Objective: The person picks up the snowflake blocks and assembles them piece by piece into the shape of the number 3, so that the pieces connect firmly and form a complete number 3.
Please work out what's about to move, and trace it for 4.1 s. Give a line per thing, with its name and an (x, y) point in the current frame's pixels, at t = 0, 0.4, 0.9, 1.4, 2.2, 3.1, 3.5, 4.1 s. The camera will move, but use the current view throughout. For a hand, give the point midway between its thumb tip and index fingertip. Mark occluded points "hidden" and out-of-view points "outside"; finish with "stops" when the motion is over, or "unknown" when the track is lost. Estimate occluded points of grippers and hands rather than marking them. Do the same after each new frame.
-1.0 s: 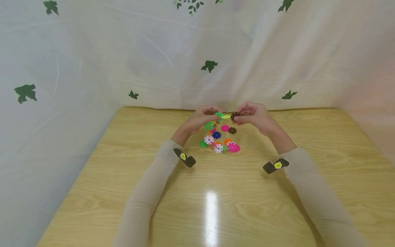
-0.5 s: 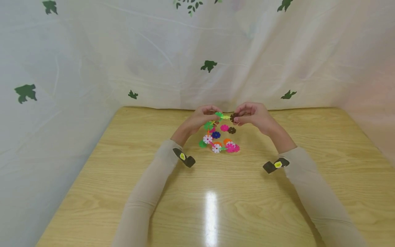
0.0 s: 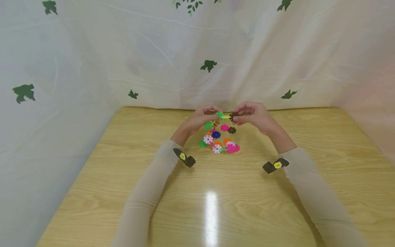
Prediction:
brown snowflake block: (233, 117) (232, 117) (232, 116) (232, 116) (230, 114) (226, 111) (225, 113) (222, 111)
pink snowflake block: (236, 148) (236, 148) (236, 148) (236, 148) (236, 148) (235, 148) (237, 146) (243, 142)
right hand: (235, 116) (234, 116) (233, 114) (233, 114) (233, 115) (235, 147) (237, 148) (243, 143)

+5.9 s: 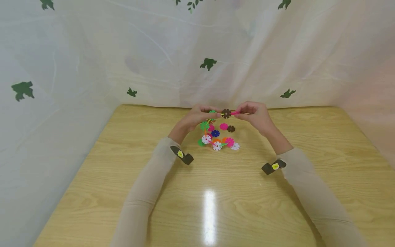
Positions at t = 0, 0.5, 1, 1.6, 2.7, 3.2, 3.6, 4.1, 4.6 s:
white snowflake block: (235, 146) (235, 146) (235, 146) (235, 146) (235, 146) (235, 146) (235, 146) (237, 145) (242, 131)
right hand: (236, 114) (237, 113) (237, 113) (236, 114) (238, 114) (241, 135) (235, 144) (237, 145) (243, 130)

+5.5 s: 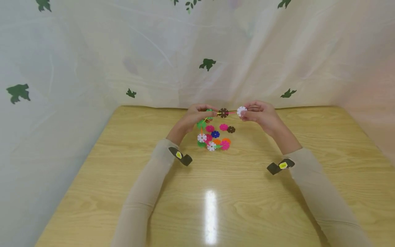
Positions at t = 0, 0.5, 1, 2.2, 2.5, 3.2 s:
white snowflake block: (241, 111) (240, 114) (240, 114) (233, 115) stops
left hand: (218, 113) (218, 113) (218, 114) (224, 114) stops
right hand: (242, 111) (242, 113) (241, 113) (235, 114) stops

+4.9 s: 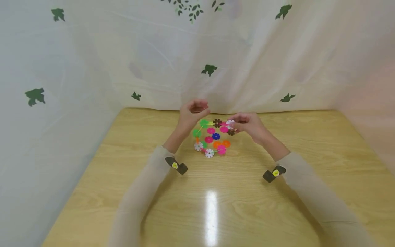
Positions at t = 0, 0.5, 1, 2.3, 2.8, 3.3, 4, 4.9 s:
multicolored snowflake block chain: (197, 133) (201, 131) (200, 125) (198, 112) (199, 111) (203, 111) (204, 110) (212, 111)
brown snowflake block: (217, 123) (216, 122) (214, 121) (207, 127) (206, 129) (209, 131) (211, 129) (218, 131)
pink snowflake block: (224, 123) (223, 123) (221, 124) (207, 133) (204, 135) (206, 136) (208, 135) (214, 137)
white snowflake block: (230, 124) (229, 124) (226, 126) (206, 139) (203, 140) (204, 141) (206, 141) (211, 144)
orange snowflake block: (226, 143) (226, 143) (226, 143) (226, 143) (226, 143) (226, 143) (226, 143) (224, 126)
left hand: (209, 108) (209, 125) (213, 127) (205, 126) (205, 127) (207, 128) (209, 127) (215, 129)
right hand: (230, 122) (229, 122) (227, 123) (217, 140) (226, 134) (228, 134) (227, 144) (226, 124)

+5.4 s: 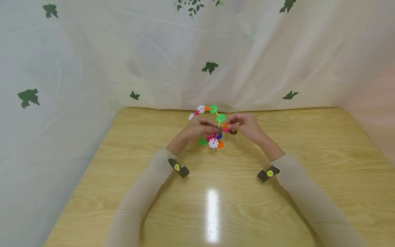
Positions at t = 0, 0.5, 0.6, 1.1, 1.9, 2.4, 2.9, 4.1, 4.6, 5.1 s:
multicolored snowflake block chain: (214, 110) (215, 109) (214, 109) (214, 107) (214, 107) (208, 105) stops
brown snowflake block: (220, 131) (220, 130) (220, 130) (220, 129) (220, 130) (215, 127) stops
pink snowflake block: (217, 137) (216, 136) (217, 136) (217, 135) (217, 136) (213, 133) stops
orange snowflake block: (226, 128) (226, 128) (226, 128) (226, 127) (225, 127) (220, 124) (216, 122) (217, 124) hidden hidden
orange snowflake block: (220, 145) (220, 145) (220, 145) (220, 145) (220, 145) (220, 145) (220, 145) (229, 140) (229, 123) (228, 120)
left hand: (218, 129) (218, 129) (218, 129) (218, 129) (217, 128) (213, 126) stops
right hand: (227, 125) (226, 125) (226, 125) (226, 126) (225, 126) (229, 124) (223, 143) (228, 141) (230, 121) (229, 118)

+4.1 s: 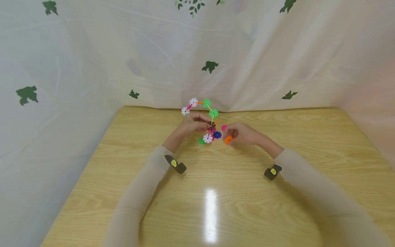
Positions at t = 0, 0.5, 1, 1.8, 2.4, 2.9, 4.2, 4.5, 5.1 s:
multicolored snowflake block chain: (206, 104) (207, 104) (207, 104) (210, 105) (210, 105) (207, 103) (200, 128) (197, 129) (193, 130)
brown snowflake block: (212, 126) (213, 127) (213, 127) (215, 127) (216, 127) (216, 124) (214, 133) (214, 136) (211, 136)
pink snowflake block: (210, 132) (211, 133) (212, 133) (213, 133) (214, 134) (215, 131) (217, 140) stops
white snowflake block: (208, 138) (209, 139) (209, 139) (210, 140) (212, 140) (214, 137) (219, 146) stops
orange snowflake block: (228, 139) (229, 122) (228, 119) (225, 121) (225, 120) (226, 116) (219, 123) (217, 123) (214, 123)
left hand: (210, 125) (211, 125) (212, 125) (213, 126) (214, 126) (214, 124) (217, 117) (217, 122) (213, 121)
right hand: (227, 141) (229, 121) (229, 117) (227, 119) (227, 118) (227, 114) (223, 121) (221, 122) (229, 120)

